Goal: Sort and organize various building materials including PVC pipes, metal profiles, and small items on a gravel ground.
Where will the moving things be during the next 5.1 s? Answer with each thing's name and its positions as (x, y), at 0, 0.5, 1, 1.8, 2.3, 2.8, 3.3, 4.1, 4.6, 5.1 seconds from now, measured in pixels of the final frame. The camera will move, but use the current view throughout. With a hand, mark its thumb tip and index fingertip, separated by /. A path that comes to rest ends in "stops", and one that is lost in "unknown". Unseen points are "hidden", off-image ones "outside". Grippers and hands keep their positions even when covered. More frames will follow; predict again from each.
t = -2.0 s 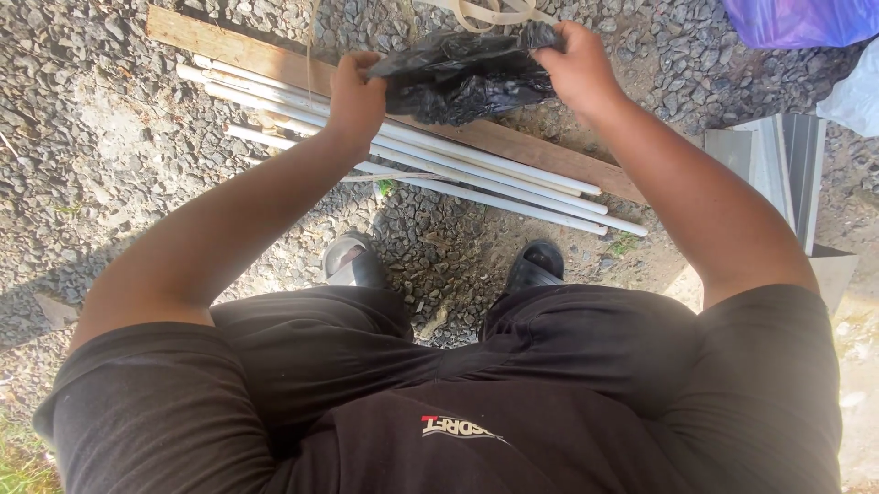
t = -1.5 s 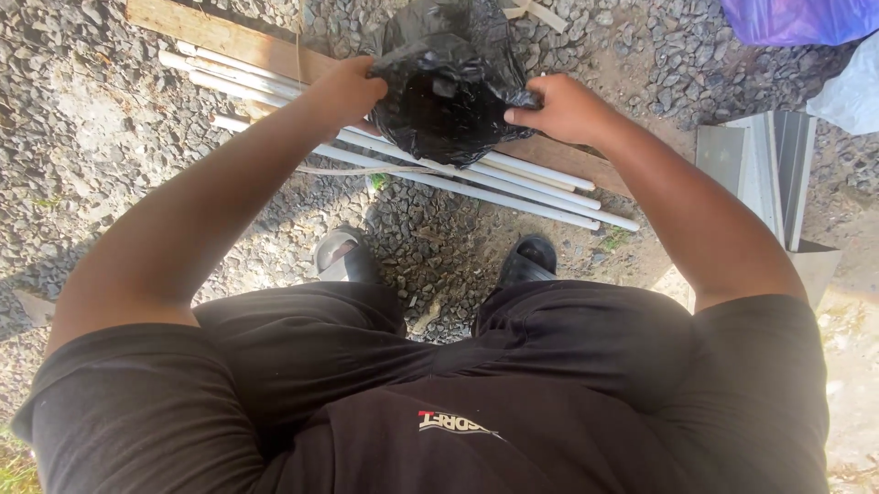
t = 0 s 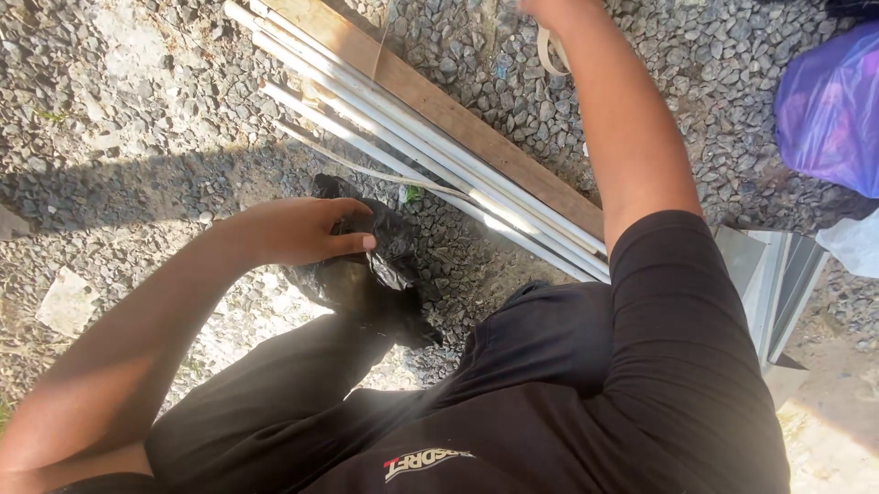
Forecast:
black plastic bag: (364, 268) (382, 233) (451, 199) (455, 202) (461, 191) (430, 113) (392, 18) outside outside outside
bundle of beige strapping: (552, 48) (602, 43) (533, 60) (563, 75) (630, 86) (686, 97) (679, 96) (628, 42) (607, 0) (666, 21)
left hand: (374, 246)/(369, 213) (433, 136)/(428, 118) (539, 91)/(474, 19) (570, 117)/(511, 45) (561, 86)/(551, 23) unknown
right hand: (509, 21)/(527, 7) outside (525, 110)/(518, 90) (630, 136)/(547, 88) (644, 81)/(604, 59) (692, 35)/(710, 35) (689, 25)/(709, 18) (609, 59)/(669, 1) (588, 83)/(639, 14) (651, 57)/outside

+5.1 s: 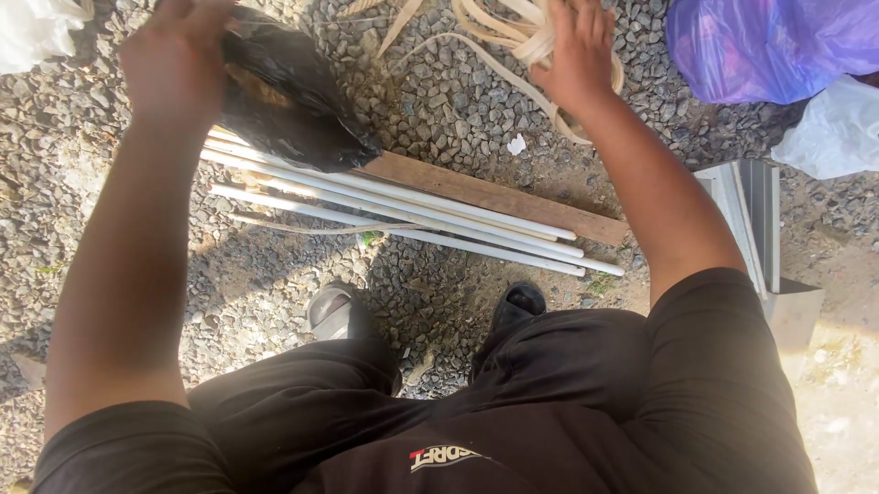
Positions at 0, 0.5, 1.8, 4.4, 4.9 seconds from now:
black plastic bag: (286, 99) (215, 88) (360, 164) (369, 193) (86, 259)
bundle of beige strapping: (529, 34) (598, 89) stops
left hand: (201, 20)/(229, 15) (355, 73)/(362, 68) (369, 120)/(371, 97) (343, 222)/(357, 138) outside
right hand: (533, 65)/outside (400, 110)/(399, 56) outside (613, 211)/(663, 170) (215, 304)/(240, 267)

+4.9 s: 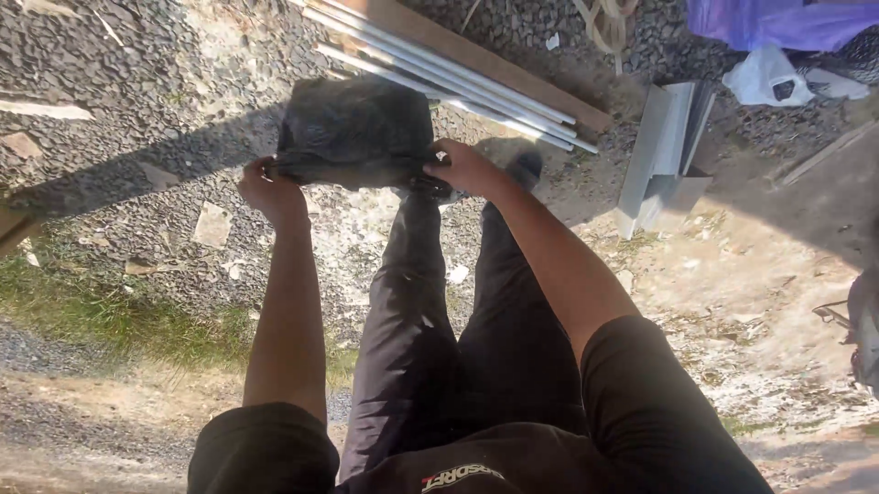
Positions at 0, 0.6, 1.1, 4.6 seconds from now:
black plastic bag: (354, 133) outside outside outside
left hand: (279, 170)/(273, 154) (311, 15)/outside outside outside
right hand: (428, 166)/(431, 146) outside outside unknown

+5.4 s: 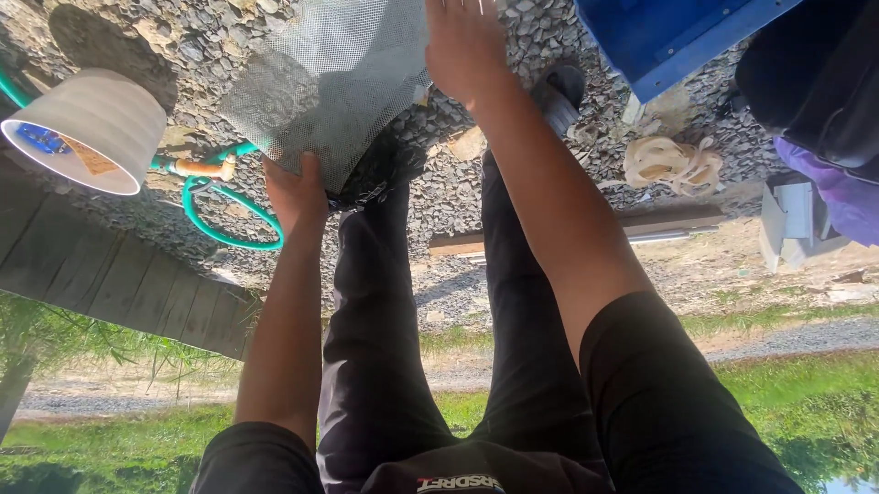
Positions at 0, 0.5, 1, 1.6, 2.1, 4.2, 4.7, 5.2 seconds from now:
black plastic bag: (378, 167) (394, 154) (390, 135) (420, 129) (370, 109) (448, 97) (442, 93) (436, 89)
grey wire mesh sheet: (330, 75) (342, 56) (346, 50) (367, 53) (405, 38) (506, 34) (506, 38) (506, 43)
left hand: (311, 156)/(283, 145) (335, 108)/(336, 100) (361, 63)/(326, 60) (396, 71)/(357, 58) (440, 118)/(426, 87) (477, 13)/(475, 14) unknown
right hand: (433, 34)/outside (444, 81)/outside unknown

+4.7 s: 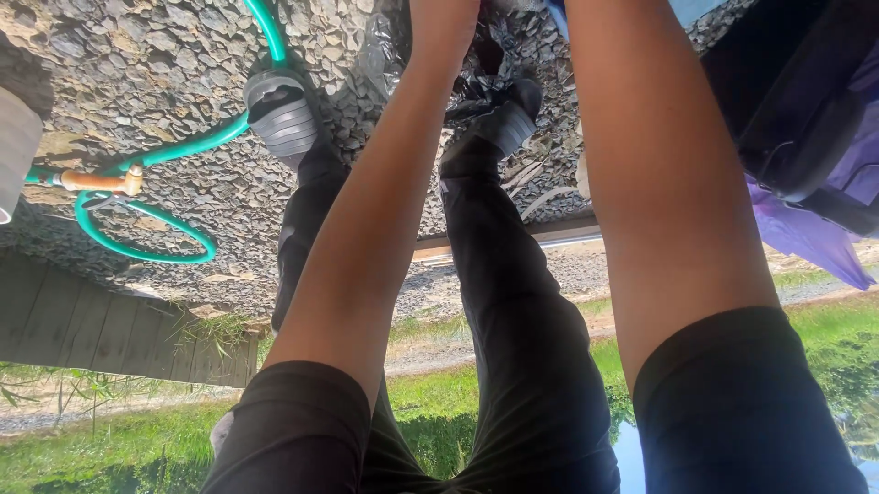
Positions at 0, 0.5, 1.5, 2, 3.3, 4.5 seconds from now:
black plastic bag: (408, 91) (401, 86) outside hidden hidden hidden
grey wire mesh sheet: (481, 31) (481, 36) outside outside hidden hidden

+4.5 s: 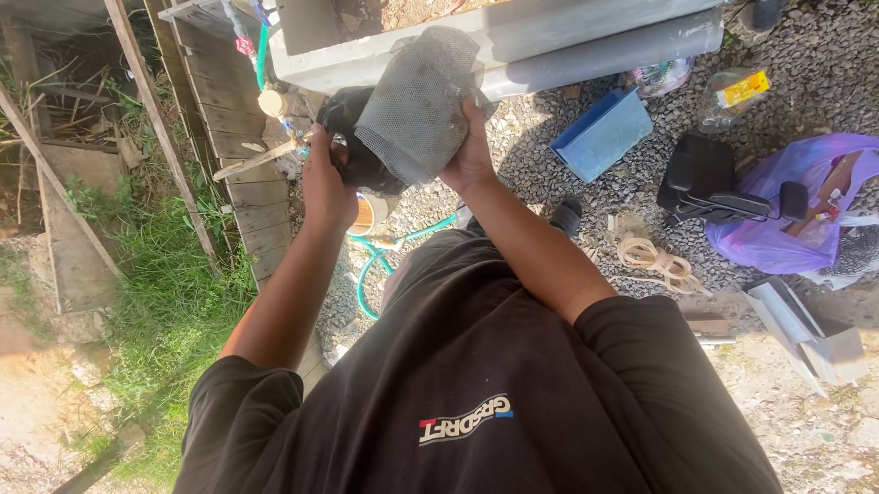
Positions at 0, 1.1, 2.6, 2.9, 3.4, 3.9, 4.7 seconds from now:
black plastic bag: (357, 140) (415, 192) (503, 203) (502, 189) (534, 136) (537, 130) (534, 89)
grey wire mesh sheet: (419, 107) (450, 161) (515, 209) (504, 214) (542, 159) (604, 120) (600, 98)
left hand: (315, 130)/(337, 146) (385, 162)/(404, 180) (497, 118)/(521, 124) (484, 121)/(509, 103) (482, 189)/(470, 171) (527, 212)/(513, 187) (480, 156)/(512, 169)
right hand: (470, 94)/(431, 87) (442, 197)/(469, 151) (513, 258)/(542, 205) (511, 262)/(528, 198) (519, 207)/(573, 163) (553, 149)/(634, 138) (549, 140)/(643, 128)

